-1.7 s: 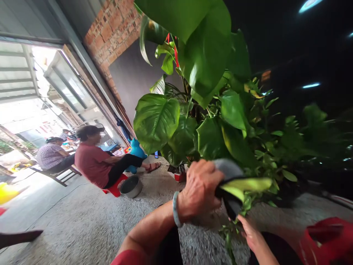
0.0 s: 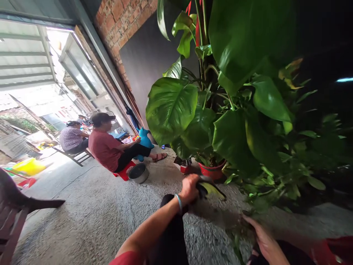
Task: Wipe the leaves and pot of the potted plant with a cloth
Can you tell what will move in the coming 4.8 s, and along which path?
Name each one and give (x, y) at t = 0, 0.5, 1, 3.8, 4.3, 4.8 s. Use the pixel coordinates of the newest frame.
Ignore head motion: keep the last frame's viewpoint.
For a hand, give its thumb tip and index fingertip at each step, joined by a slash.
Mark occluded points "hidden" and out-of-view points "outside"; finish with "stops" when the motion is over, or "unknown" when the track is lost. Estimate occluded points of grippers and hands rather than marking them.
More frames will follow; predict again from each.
gray and yellow-green cleaning cloth: (208, 188) (203, 195) hidden outside (204, 252) (215, 241)
right hand: (241, 215)/(242, 214) (241, 214)/(241, 213) (239, 213)/(239, 212) (232, 248)/(224, 242) (250, 258)/(245, 245) outside/(226, 253)

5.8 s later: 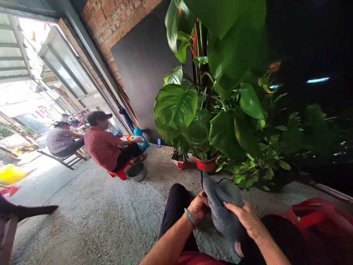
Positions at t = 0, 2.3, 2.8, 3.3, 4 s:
gray and yellow-green cleaning cloth: (225, 206) (186, 158) (194, 157) (201, 155) (207, 179)
left hand: (209, 205)/(212, 192) (193, 188)/(189, 186) (189, 189)/(185, 188) stops
right hand: (224, 202)/(223, 203) (189, 158)/(192, 157) unknown

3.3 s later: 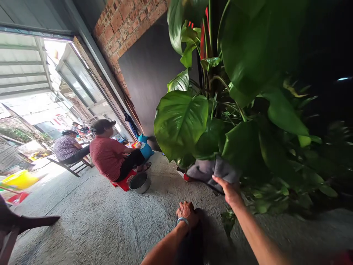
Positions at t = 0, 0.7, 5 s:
gray and yellow-green cleaning cloth: (212, 173) (221, 206) (240, 221)
left hand: (197, 212)/(194, 210) (196, 213)/(194, 210) (200, 220)/(198, 211)
right hand: (214, 177)/(219, 174) (229, 206)/(231, 203) (244, 220)/(248, 220)

